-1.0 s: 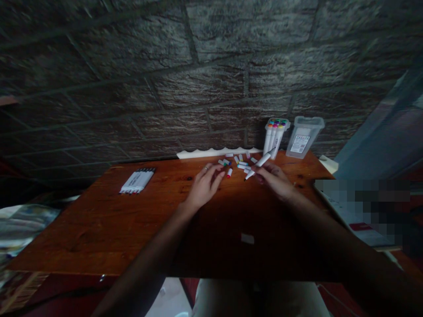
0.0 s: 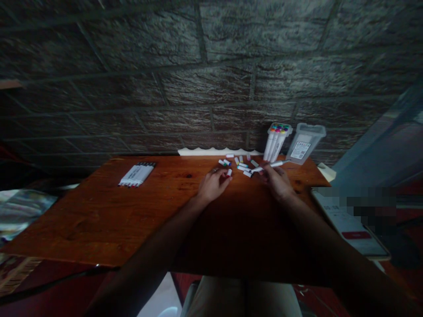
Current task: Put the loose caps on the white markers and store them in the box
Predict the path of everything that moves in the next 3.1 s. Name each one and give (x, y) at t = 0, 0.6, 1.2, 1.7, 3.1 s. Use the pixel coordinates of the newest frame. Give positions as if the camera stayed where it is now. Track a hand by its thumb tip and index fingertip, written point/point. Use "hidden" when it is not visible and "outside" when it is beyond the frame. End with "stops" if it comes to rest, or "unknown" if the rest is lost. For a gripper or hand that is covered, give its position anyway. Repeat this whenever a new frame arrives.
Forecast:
white dual-tip marker: (268, 166) (271, 164) (266, 170) (274, 164) (260, 177)
right hand: (261, 164)/(261, 170) (260, 164)/(257, 163) (255, 172)/(252, 168) (259, 165)/(258, 161) (244, 179)/(242, 175)

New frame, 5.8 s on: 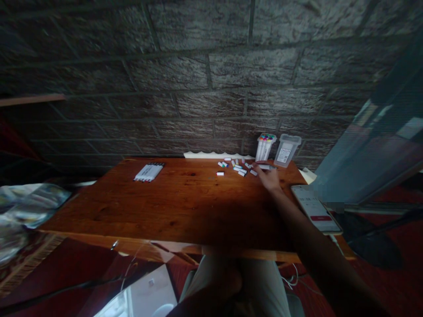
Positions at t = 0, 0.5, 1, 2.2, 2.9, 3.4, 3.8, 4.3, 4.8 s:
white dual-tip marker: (264, 167) (266, 166) (263, 167) (244, 171) (250, 168) (258, 163) (252, 165) stops
right hand: (254, 164)/(254, 164) (256, 164)/(256, 165) (253, 163)/(254, 164) (236, 174)/(233, 170) (240, 170)/(240, 166) (248, 164)/(247, 162) (244, 166)/(247, 164) (246, 166)/(245, 164) (243, 168)/(241, 166)

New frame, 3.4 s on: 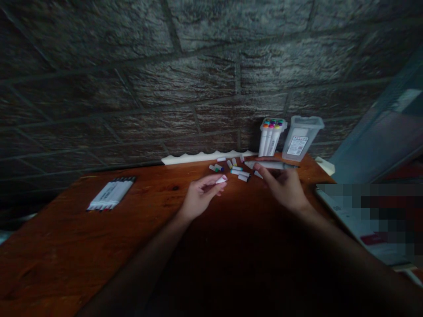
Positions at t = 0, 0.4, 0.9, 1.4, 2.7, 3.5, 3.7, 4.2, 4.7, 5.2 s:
white dual-tip marker: (270, 166) (262, 170) (260, 170) (263, 175) (257, 184) (263, 176) (258, 182) (267, 171) (271, 169) (267, 171)
white marker cap with red end: (221, 180) (221, 180) (219, 183) (222, 183) (222, 186) (221, 183) (221, 184) (222, 184) (214, 177) (211, 178)
left hand: (226, 187)/(225, 178) (226, 187)/(223, 176) (224, 189)/(224, 181) (228, 191)/(227, 180) (228, 191)/(229, 183) (226, 189)/(226, 180) (226, 190)/(226, 181) (226, 190)/(227, 181) (217, 182)/(218, 174) (210, 179)/(214, 174)
right hand: (255, 169)/(252, 164) (251, 174)/(252, 169) (252, 173)/(250, 169) (249, 178)/(245, 173) (242, 191)/(237, 183) (249, 181)/(245, 174) (244, 189)/(239, 179) (252, 177)/(248, 171) (256, 172)/(253, 169) (252, 174)/(252, 173)

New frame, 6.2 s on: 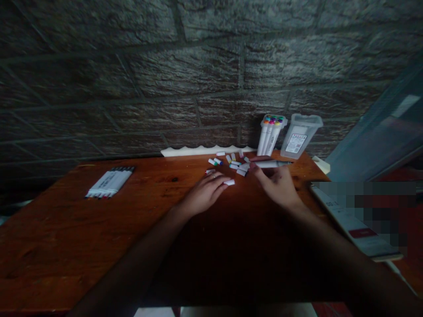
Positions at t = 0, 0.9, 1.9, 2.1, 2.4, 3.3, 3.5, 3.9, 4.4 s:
white dual-tip marker: (268, 164) (258, 177) (267, 171) (268, 167) (259, 164) stops
white marker cap with red end: (229, 182) (225, 177) (227, 178) (226, 176) (221, 172) (221, 174) (220, 173) stops
left hand: (227, 188)/(234, 182) (224, 184)/(230, 174) (225, 184)/(232, 175) (224, 183)/(231, 174) (222, 178)/(223, 168) (222, 180)/(222, 174) (221, 179)/(221, 172) stops
right hand: (252, 167)/(249, 164) (244, 180)/(239, 174) (249, 170)/(247, 166) (251, 166)/(250, 164) (254, 162)/(248, 167) (256, 158)/(251, 176) (256, 159)/(251, 176) (256, 164)/(253, 166) (256, 161)/(258, 164)

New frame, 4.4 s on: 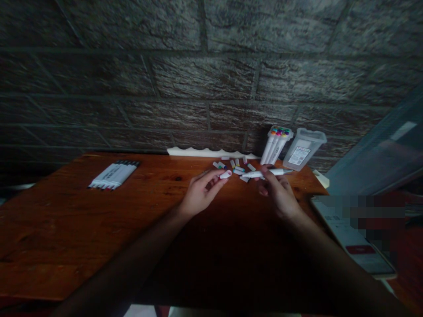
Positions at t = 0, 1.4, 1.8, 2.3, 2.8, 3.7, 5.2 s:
white dual-tip marker: (265, 173) (261, 173) (270, 175) (251, 188) (245, 189) (255, 175) (251, 184)
white marker cap with red end: (225, 174) (226, 177) (225, 175) (225, 175) (223, 175) (223, 174) (240, 195)
left hand: (225, 183)/(227, 173) (226, 184)/(228, 174) (225, 183)/(228, 174) (224, 182)/(227, 173) (224, 183)/(227, 173) (223, 182)/(226, 173) (238, 202)/(241, 197)
right hand: (263, 169)/(263, 172) (260, 177)/(262, 167) (268, 180)/(266, 165) (245, 197)/(246, 187) (241, 200)/(243, 193) (256, 177)/(255, 171) (244, 186)/(246, 191)

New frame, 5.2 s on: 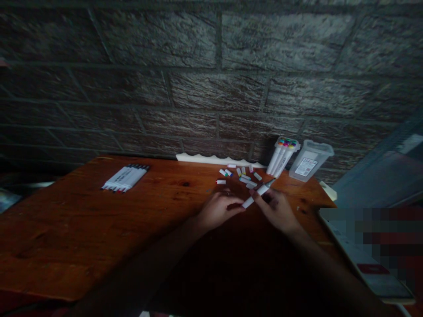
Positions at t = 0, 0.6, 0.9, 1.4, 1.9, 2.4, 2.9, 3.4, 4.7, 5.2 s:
white dual-tip marker: (259, 193) (260, 194) (258, 193) (261, 193) (258, 189) (270, 181) (274, 181) (269, 181) (267, 196) (264, 194)
white marker cap with red end: (247, 203) (255, 210) (251, 206) (256, 209) (246, 200) (237, 195) (233, 188) (241, 194) (243, 200) (239, 197)
left hand: (245, 210)/(248, 205) (225, 187)/(228, 186) (220, 183)/(222, 176) (223, 183)/(225, 178) (244, 208)/(242, 200) (238, 199)/(238, 197) (234, 192)/(236, 190) (242, 200)/(243, 195) (245, 205)/(250, 195) (243, 205)/(245, 194)
right hand: (252, 194)/(254, 200) (252, 195)/(256, 202) (250, 194)/(251, 195) (254, 189)/(256, 194) (250, 191)/(253, 196) (268, 179)/(266, 185) (277, 175)/(266, 173) (261, 184)/(258, 194) (261, 185)/(267, 205) (257, 186)/(257, 198)

